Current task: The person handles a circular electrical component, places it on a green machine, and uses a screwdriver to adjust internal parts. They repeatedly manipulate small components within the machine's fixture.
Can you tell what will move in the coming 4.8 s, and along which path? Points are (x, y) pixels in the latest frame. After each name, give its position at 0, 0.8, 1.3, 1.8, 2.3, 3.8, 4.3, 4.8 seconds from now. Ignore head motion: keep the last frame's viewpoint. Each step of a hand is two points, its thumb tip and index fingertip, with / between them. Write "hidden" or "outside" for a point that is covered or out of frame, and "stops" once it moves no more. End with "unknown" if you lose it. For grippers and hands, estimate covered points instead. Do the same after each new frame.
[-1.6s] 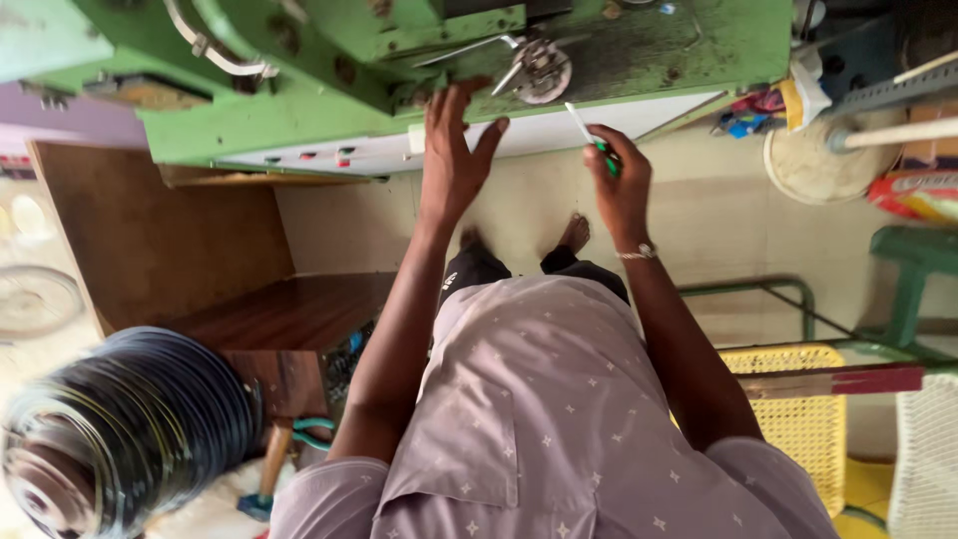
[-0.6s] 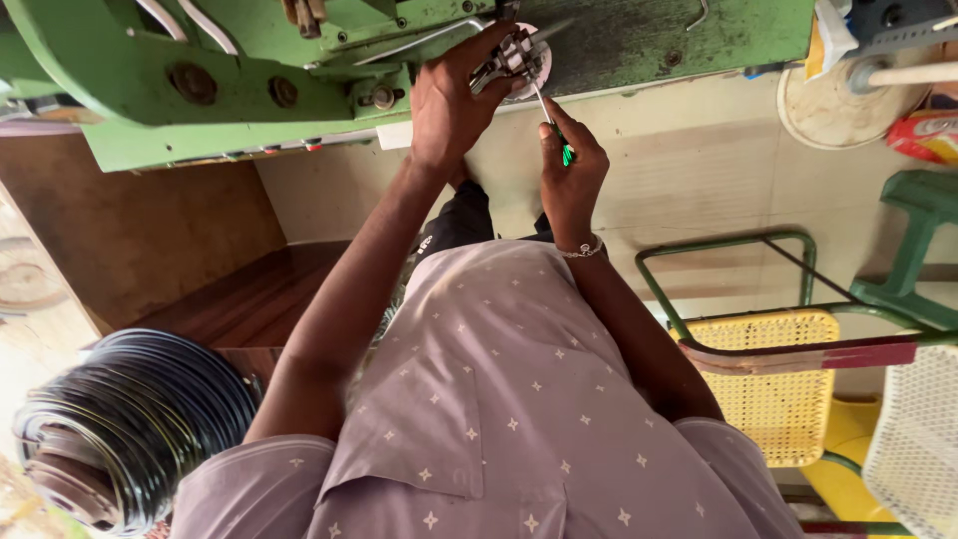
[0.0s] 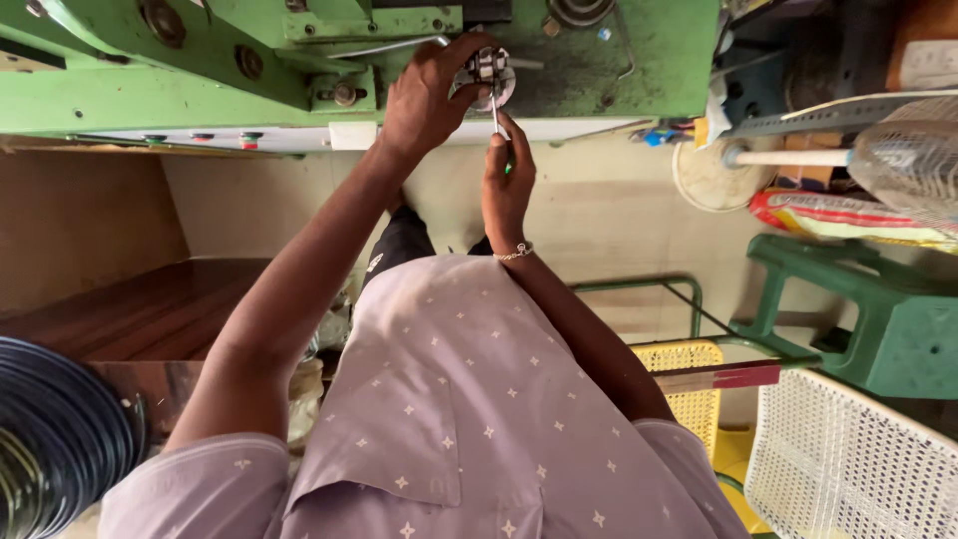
round metal fixture component: (488, 75) (451, 74) (473, 76) (484, 80) (481, 81) (480, 91) (482, 81) (480, 77)
green-handled screwdriver: (500, 138) (551, 77) (478, 20) stops
left hand: (484, 92)/(485, 38) (455, 88)/(452, 36) (479, 95)/(472, 43) (484, 100)/(486, 50) (484, 103)/(484, 50) (479, 110)/(485, 64) (484, 104)/(482, 53) (490, 108)/(480, 55)
right hand: (497, 135)/(496, 116) (545, 71)/(557, 61) (499, 83)/(503, 61) (508, 87)/(520, 79) (501, 91)/(511, 76) (498, 100)/(508, 84) (502, 94)/(513, 81) (497, 85)/(514, 76)

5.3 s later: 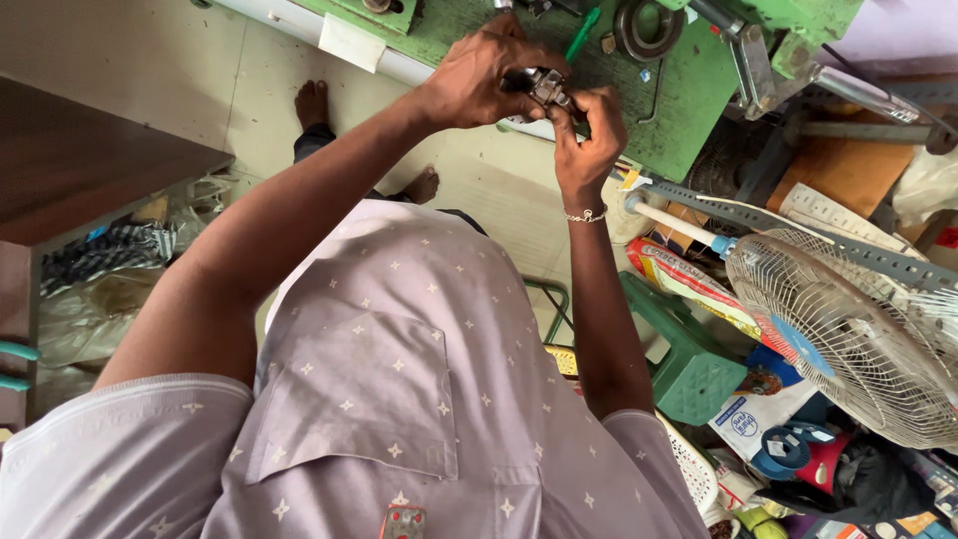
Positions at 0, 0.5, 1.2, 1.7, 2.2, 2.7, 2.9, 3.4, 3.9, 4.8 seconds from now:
round metal fixture component: (545, 90) (546, 87) (545, 85) (543, 82) (545, 86) (540, 86) (540, 82) (535, 75) (537, 69) (529, 75)
L-shaped hex key: (656, 93) (656, 93) (655, 93) (613, 177) (565, 127) (562, 128) (566, 127) (559, 131) (562, 119) (552, 121)
left hand: (540, 123)/(560, 67) (540, 122)/(557, 65) (543, 109)/(561, 65) (547, 111)/(559, 63) (541, 115)/(559, 70) (532, 111)/(553, 63) (532, 109)/(554, 61) (534, 106)/(548, 58) (526, 97)/(544, 44) (518, 111)/(550, 53)
right hand: (551, 104)/(570, 101) (553, 102)/(571, 95) (653, 117)/(676, 109) (624, 170)/(630, 157) (580, 142)/(583, 141) (577, 138)/(575, 138) (580, 139)/(576, 137) (550, 164)/(572, 126) (589, 127)/(570, 128) (565, 133)/(563, 126)

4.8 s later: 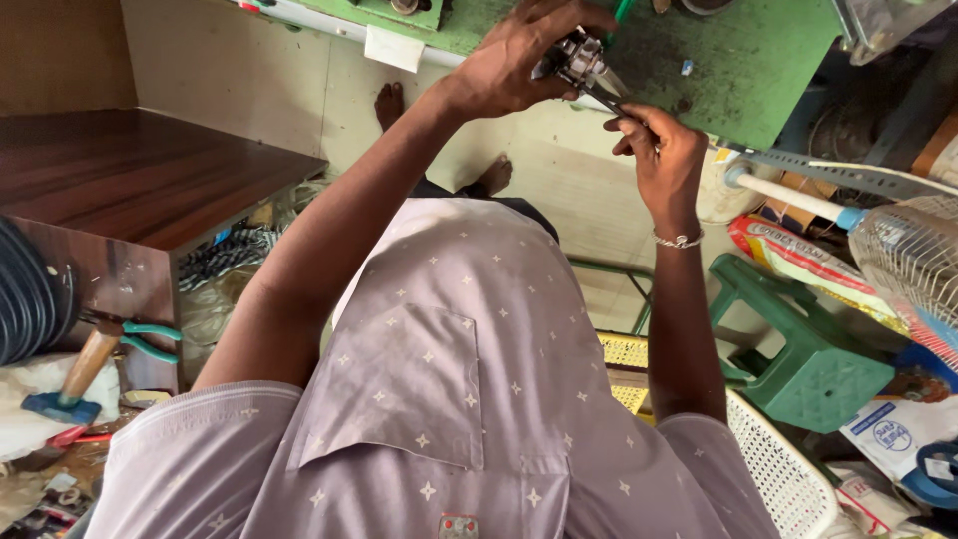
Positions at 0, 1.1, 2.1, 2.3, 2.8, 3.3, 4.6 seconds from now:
round metal fixture component: (579, 60) (581, 76) (598, 53) (602, 53) (599, 79) (601, 82) (589, 64)
L-shaped hex key: (611, 105) (618, 122) (618, 222) (609, 237) (597, 144) (595, 142) (613, 100)
left hand: (570, 99)/(600, 32) (574, 113)/(595, 46) (584, 16)/(582, 10) (585, 35)/outside (593, 93)/(623, 44) (591, 95)/(621, 50) (584, 93)/(610, 35)
right hand: (625, 116)/(624, 108) (647, 109)/(620, 127) (611, 216)/(613, 211) (615, 213)/(610, 211) (619, 109)/(612, 113) (612, 106)/(605, 114) (599, 93)/(642, 61)

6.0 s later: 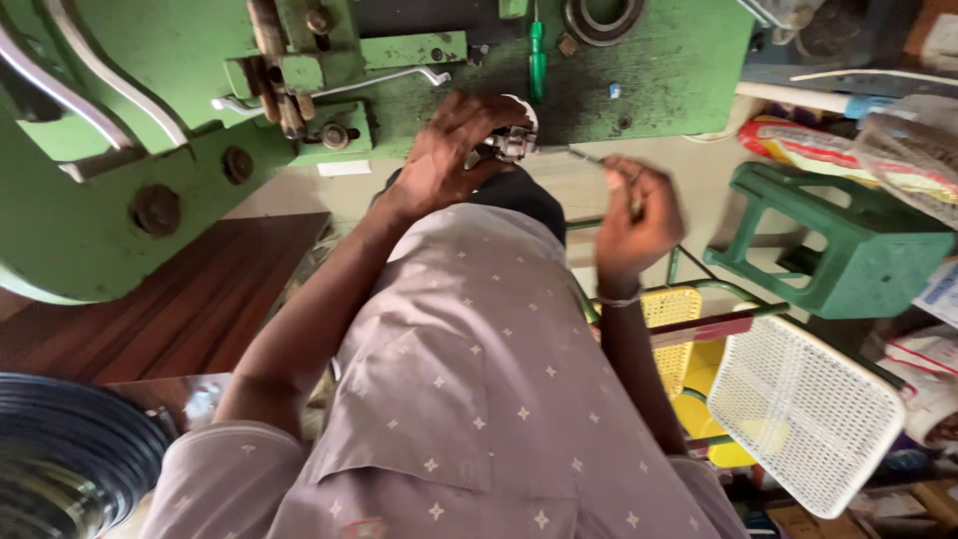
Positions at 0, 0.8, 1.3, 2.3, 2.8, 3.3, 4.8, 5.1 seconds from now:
round metal fixture component: (513, 135) (503, 136) (503, 139) (503, 146) (507, 131) (506, 137) (494, 147) (493, 146)
L-shaped hex key: (596, 162) (558, 135) (540, 137) (571, 114) (604, 134) (574, 104) (554, 96) (545, 103)
left hand: (508, 168)/(521, 115) (502, 168)/(511, 115) (501, 173)/(509, 118) (493, 175)/(507, 123) (512, 159)/(508, 107) (499, 171)/(514, 112) (498, 179)/(500, 123) (499, 178)/(500, 125)
right hand: (606, 162)/(615, 155) (562, 138)/(576, 128) (548, 141)/(558, 132) (579, 93)/(582, 94) (605, 136)/(622, 104) (559, 117)/(574, 83) (542, 114)/(547, 75) (542, 93)/(545, 72)

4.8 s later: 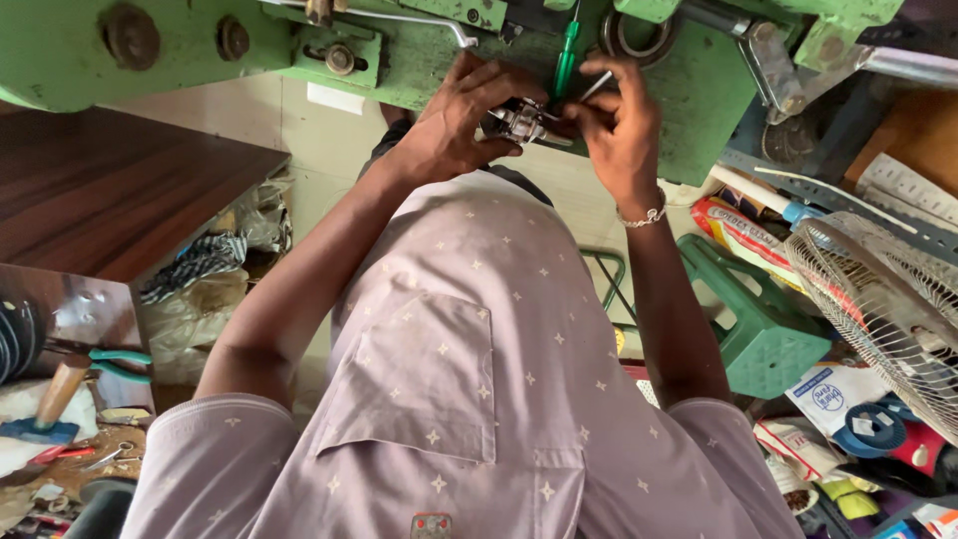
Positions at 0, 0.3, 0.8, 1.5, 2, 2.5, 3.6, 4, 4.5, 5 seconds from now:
round metal fixture component: (522, 121) (522, 121) (536, 149) (540, 117) (533, 122) (533, 119) (531, 126) stops
L-shaped hex key: (590, 91) (582, 94) (583, 103) (602, 130) (595, 133) (590, 93) (555, 182) (553, 182) (544, 181) (551, 177)
left hand: (515, 155)/(538, 99) (517, 154)/(538, 101) (523, 175)/(555, 141) (532, 153)/(549, 103) (528, 160)/(551, 107) (528, 157)/(551, 106) (531, 160)/(539, 99) (534, 159)/(542, 98) (529, 158)/(541, 98) (531, 160)/(547, 106)
right hand: (572, 106)/(590, 69) (584, 84)/(591, 65) (602, 80)/(600, 91) (607, 118)/(629, 123) (589, 113)/(610, 113) (599, 76)/(609, 79) (563, 152)/(549, 163) (562, 145)/(550, 151) (553, 155)/(545, 154) (533, 186)/(571, 140)

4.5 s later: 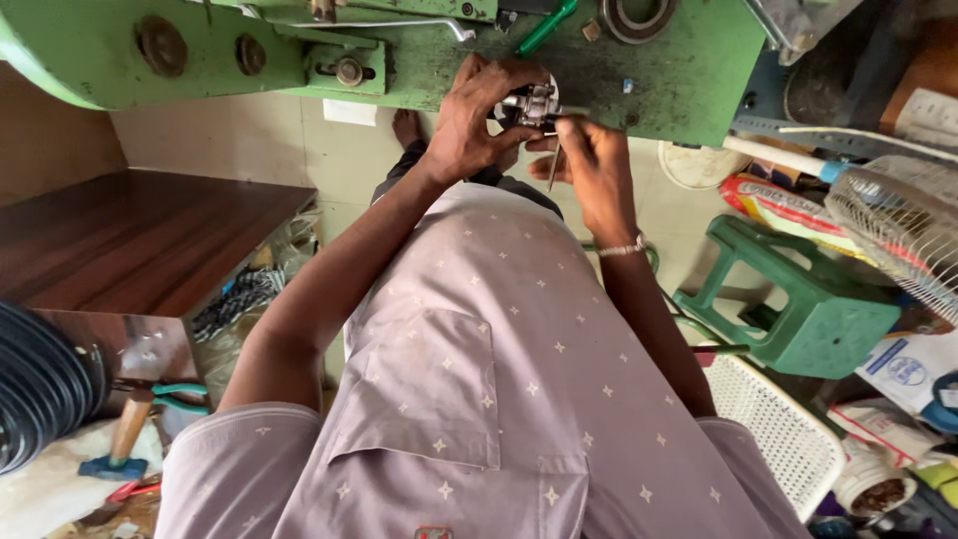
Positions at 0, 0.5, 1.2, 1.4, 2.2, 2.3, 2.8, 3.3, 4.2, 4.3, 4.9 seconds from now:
round metal fixture component: (536, 105) (536, 106) (538, 107) (549, 110) (575, 87) (565, 86) (551, 86) (553, 83) (545, 104) (539, 105) (620, 141)
L-shaped hex key: (555, 159) (561, 151) (569, 143) (578, 144) (618, 168) (610, 159) (615, 117) (575, 128) hidden hidden hidden
left hand: (537, 137)/(540, 74) (539, 139)/(547, 82) (541, 134)/(547, 77) (537, 136)/(551, 88) (573, 118)/(573, 50) (564, 122)/(568, 63) (531, 117)/(543, 64) (545, 119)/(560, 59) (534, 125)/(547, 79) (529, 133)/(543, 83) (621, 175)/(637, 114)
right hand: (561, 130)/(553, 133) (545, 166)/(574, 110) (550, 143)/(577, 109) (563, 150)/(580, 139) (629, 173)/(620, 152) (618, 173)/(605, 160) (618, 129)/(615, 115) (575, 131)/(573, 132) (582, 147)/(582, 156) (578, 149)/(575, 155) (575, 133)/(572, 135)

